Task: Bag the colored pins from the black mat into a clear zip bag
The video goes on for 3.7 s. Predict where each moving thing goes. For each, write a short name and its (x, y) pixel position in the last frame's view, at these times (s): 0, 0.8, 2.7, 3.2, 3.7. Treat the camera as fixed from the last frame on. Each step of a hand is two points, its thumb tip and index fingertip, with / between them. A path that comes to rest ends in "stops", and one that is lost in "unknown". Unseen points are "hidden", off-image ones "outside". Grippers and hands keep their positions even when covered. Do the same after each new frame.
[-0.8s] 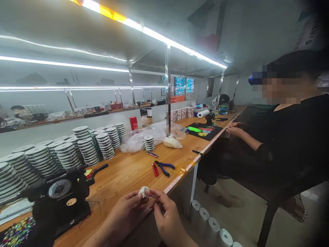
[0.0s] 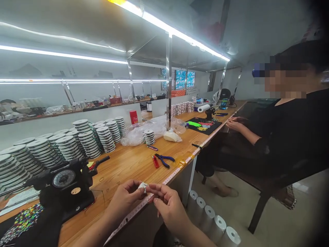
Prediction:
crumpled white tissue: (143, 187) (137, 189) (115, 168) (133, 161) (133, 195)
left hand: (147, 186)/(146, 187) (139, 187)/(141, 187) unknown
right hand: (153, 198)/(148, 187) (142, 200)/(137, 189) (115, 169)/(118, 170) (133, 161)/(136, 163) (137, 192)/(140, 200)

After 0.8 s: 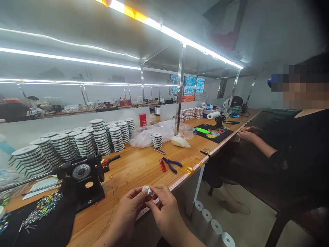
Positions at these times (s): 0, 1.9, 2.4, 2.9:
crumpled white tissue: (147, 190) (124, 168) (141, 162) (141, 196)
right hand: (150, 202)/(146, 190) (124, 169)/(127, 170) (141, 163)/(143, 165) (145, 194)/(148, 202)

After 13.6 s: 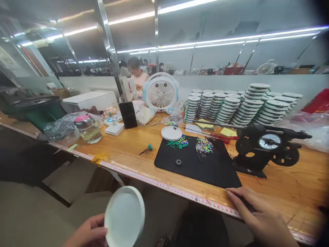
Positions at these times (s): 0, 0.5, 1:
shallow round white dish: (125, 216) (141, 167) (154, 130)
right hand: (229, 196)/(227, 192) (238, 196)/(231, 198) (239, 198)/(232, 201)

